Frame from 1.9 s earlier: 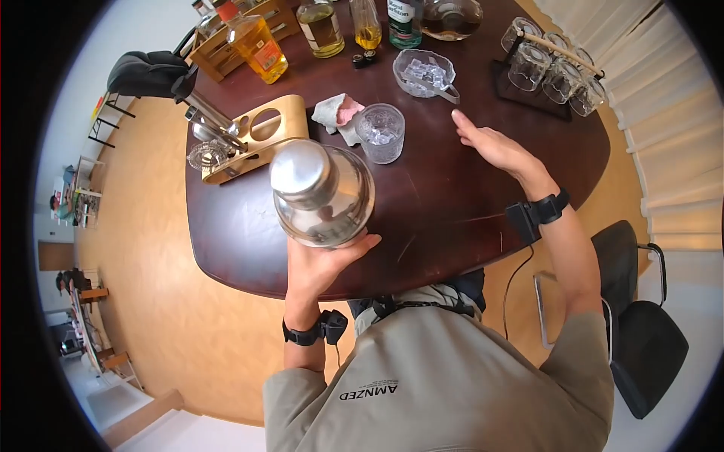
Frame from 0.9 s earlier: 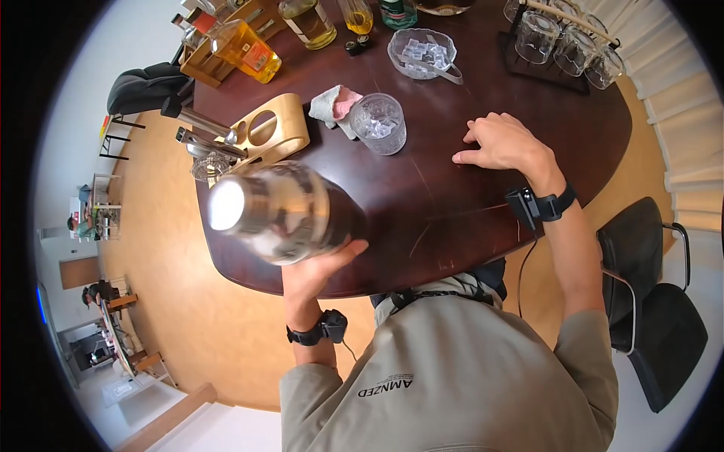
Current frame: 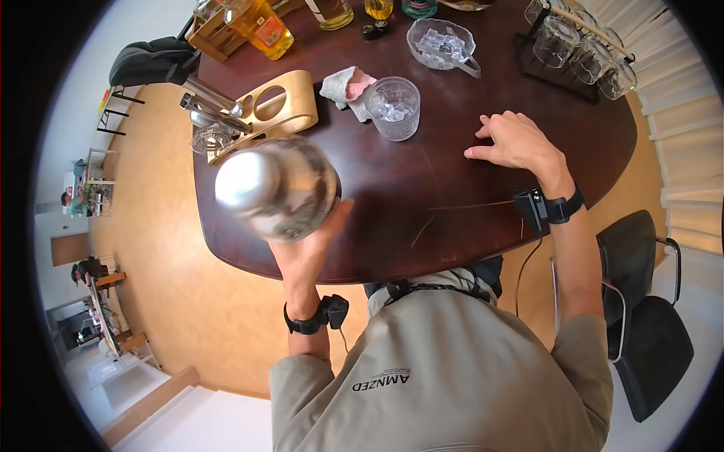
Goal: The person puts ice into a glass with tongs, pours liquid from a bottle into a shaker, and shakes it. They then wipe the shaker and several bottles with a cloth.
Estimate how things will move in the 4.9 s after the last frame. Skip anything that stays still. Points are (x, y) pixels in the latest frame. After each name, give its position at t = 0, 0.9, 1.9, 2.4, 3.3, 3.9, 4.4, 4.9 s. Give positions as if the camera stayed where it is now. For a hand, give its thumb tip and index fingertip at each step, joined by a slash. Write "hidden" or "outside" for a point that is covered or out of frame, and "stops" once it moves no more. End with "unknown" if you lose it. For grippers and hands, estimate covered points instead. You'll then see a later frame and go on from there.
steel cocktail shaker body: (308, 198) (321, 200) (317, 198) (324, 204) (323, 206) (397, 243) (419, 252) (511, 180)
domed steel shaker lid with cap: (266, 185) (260, 182) (262, 181) (305, 166) (322, 155) (440, 198) (466, 194) (582, 112)
left hand: (346, 202)/(311, 183) (361, 226)/(338, 211) (359, 222)/(329, 191) (356, 231)/(327, 186) (360, 235)/(310, 180) (414, 279)/(390, 204) (436, 303)/(426, 213) (436, 281)/(395, 160)
right hand: (473, 152)/(485, 134) (481, 168)/(476, 105) (480, 168)/(477, 105) (482, 163)/(471, 100) (485, 166)/(474, 103) (420, 299)/(407, 137) (417, 305)/(440, 120) (538, 183)/(579, 78)

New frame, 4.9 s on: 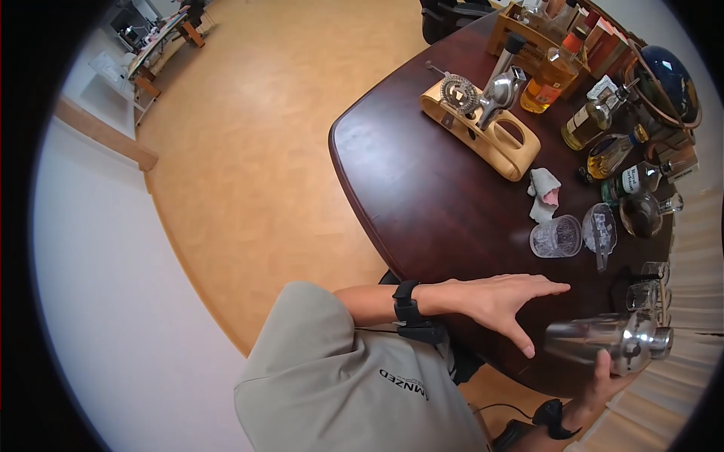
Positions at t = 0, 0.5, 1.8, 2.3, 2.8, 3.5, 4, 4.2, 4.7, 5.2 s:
steel cocktail shaker body: (585, 341) (581, 339) (582, 334) (585, 329) (588, 330) (550, 333) (534, 302) (525, 268) (524, 254) (524, 260)
domed steel shaker lid with cap: (639, 342) (635, 341) (622, 345) (622, 342) (616, 343) (597, 345) (574, 312) (561, 275) (552, 228) (552, 217)
left hand: (521, 356)/(568, 278) (520, 352)/(560, 292) unknown
right hand: (601, 354)/(648, 329) (597, 352)/(643, 332) (576, 355)/(637, 321) (579, 343)/(637, 322) (572, 345)/(636, 324) (549, 360)/(616, 310) (560, 371)/(614, 297) (548, 335)/(570, 315) (535, 335)/(565, 320) (528, 344)/(564, 320)

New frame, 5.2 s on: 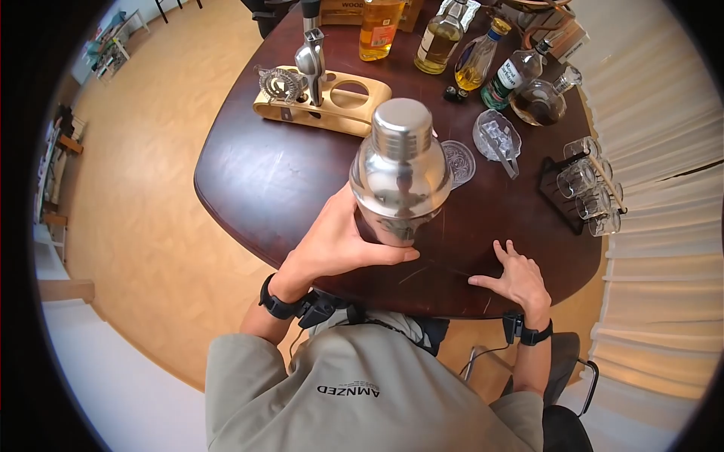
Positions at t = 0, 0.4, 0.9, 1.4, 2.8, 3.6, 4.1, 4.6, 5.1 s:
steel cocktail shaker body: (391, 220) (401, 232) (434, 247) (445, 283) (374, 224) (370, 210) (370, 205) (377, 209) (364, 198)
domed steel shaker lid with cap: (402, 160) (449, 210) (498, 244) (513, 271) (365, 192) (330, 157) (334, 171) (338, 171) (318, 148)
left hand: (412, 259)/(403, 174) (420, 273)/(418, 190) (435, 283)/(444, 203) (432, 327)/(464, 255) (375, 261)/(376, 198) (367, 241)/(366, 197) (373, 237)/(366, 187) (384, 243)/(377, 197) (371, 225)/(357, 187)
right hand: (471, 284)/(501, 242) (477, 283)/(501, 210) (455, 299)/(480, 196) (476, 338)/(505, 209) (470, 273)/(498, 232) (472, 280)/(499, 231) (472, 281)/(498, 231) unknown

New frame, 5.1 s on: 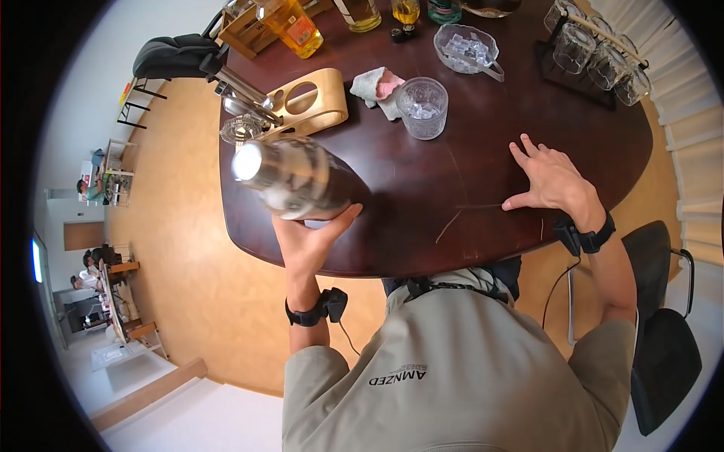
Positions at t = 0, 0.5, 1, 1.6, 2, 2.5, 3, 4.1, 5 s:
steel cocktail shaker body: (331, 189) (353, 196) (357, 197) (357, 197) (357, 195) (357, 195) (361, 199) (353, 195) (346, 191)
domed steel shaker lid with cap: (273, 171) (316, 182) (329, 191) (329, 191) (330, 187) (326, 179) (341, 171) (333, 168) (289, 177)
left hand: (353, 209)/(325, 181) (376, 217)/(357, 195) (382, 243)/(296, 164) (388, 214)/(310, 145) (387, 221)/(304, 144) (379, 213)/(334, 160) (385, 216)/(339, 156) (380, 211)/(333, 152) (359, 218)/(319, 159)

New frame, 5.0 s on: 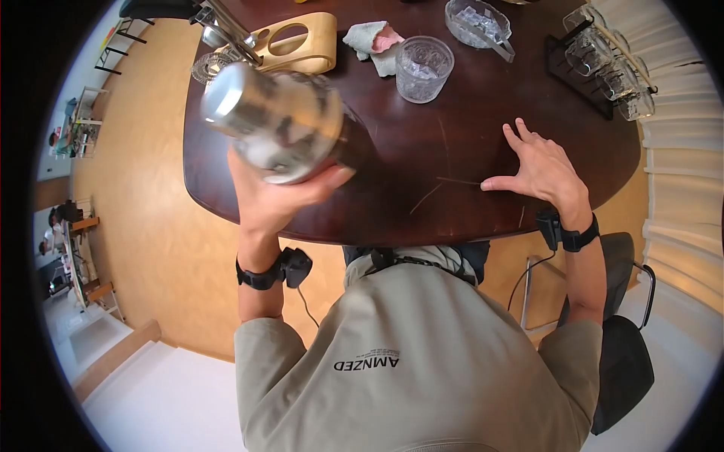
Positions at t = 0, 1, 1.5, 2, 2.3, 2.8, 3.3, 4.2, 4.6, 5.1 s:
steel cocktail shaker body: (330, 140) (314, 140) (314, 142) (293, 108) (299, 109) (305, 116) (303, 118) (299, 173) (288, 151) (290, 138)
domed steel shaker lid with cap: (262, 114) (290, 106) (291, 94) (262, 70) (299, 77) (285, 79) (270, 83) (199, 133) (279, 120) (205, 120)
left hand: (344, 174)/(302, 99) (348, 171)/(299, 92) (349, 158)/(300, 76) (329, 119)/(271, 57) (342, 125)/(275, 56) (343, 129)/(285, 62) (338, 131)/(289, 67) (229, 210)/(256, 84) (323, 168)/(273, 83) (289, 175)/(243, 73)

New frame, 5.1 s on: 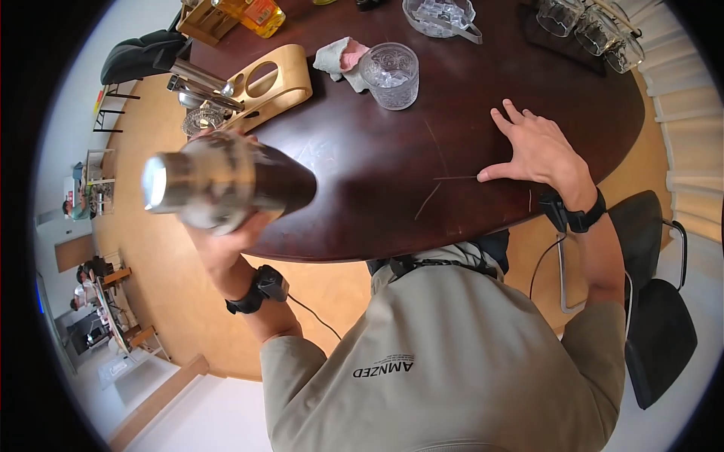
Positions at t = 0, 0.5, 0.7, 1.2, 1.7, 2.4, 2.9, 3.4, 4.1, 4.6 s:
steel cocktail shaker body: (269, 182) (294, 173) (322, 167) (337, 179) (354, 184) (371, 194) (372, 179) (360, 179) (356, 182) (345, 189)
domed steel shaker lid with cap: (195, 183) (240, 163) (295, 152) (349, 156) (355, 168) (412, 142) (378, 164) (333, 179) (335, 178) (361, 163)
left hand: (274, 215)/(216, 134) (303, 201)/(259, 141) (350, 192)/(292, 119) (380, 205)/(321, 121) (379, 211)/(350, 136) (385, 228)/(354, 146) (393, 212)/(361, 136) (389, 209)/(355, 129) (387, 209)/(353, 136) (394, 210)/(359, 134)
right hand: (485, 180)/(501, 110) (484, 183)/(498, 110) (484, 181)/(499, 109) (387, 227)/(359, 63) (315, 183)/(311, 162) (414, 129)/(406, 87) (369, 165)/(362, 133) (324, 188)/(311, 163) (325, 188)/(311, 165) (321, 191)/(313, 155)

